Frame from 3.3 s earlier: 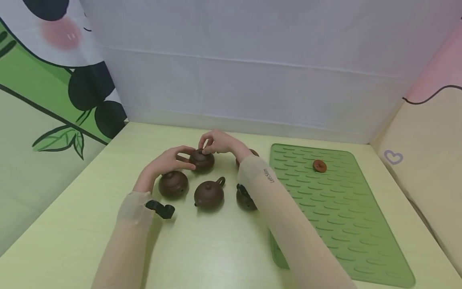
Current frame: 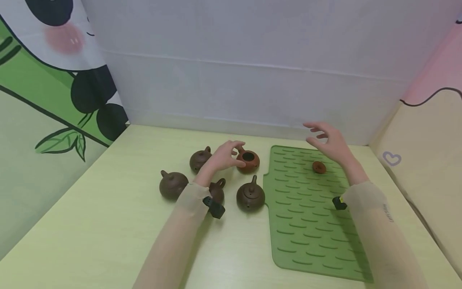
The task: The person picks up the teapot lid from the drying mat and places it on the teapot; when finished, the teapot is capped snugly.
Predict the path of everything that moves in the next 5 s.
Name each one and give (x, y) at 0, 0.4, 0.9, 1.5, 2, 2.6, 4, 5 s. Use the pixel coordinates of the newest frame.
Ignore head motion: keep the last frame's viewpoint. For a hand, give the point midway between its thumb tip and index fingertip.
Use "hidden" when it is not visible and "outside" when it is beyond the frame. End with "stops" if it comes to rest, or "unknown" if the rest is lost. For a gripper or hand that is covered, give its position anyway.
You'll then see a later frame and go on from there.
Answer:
reddish-orange teapot lid: (319, 167) (319, 167) (319, 167) (319, 168) (319, 167) (313, 157) (260, 141) (247, 156)
right hand: (298, 131) (304, 138) (310, 149) (313, 162) (313, 166) (308, 156) (255, 141) (242, 154)

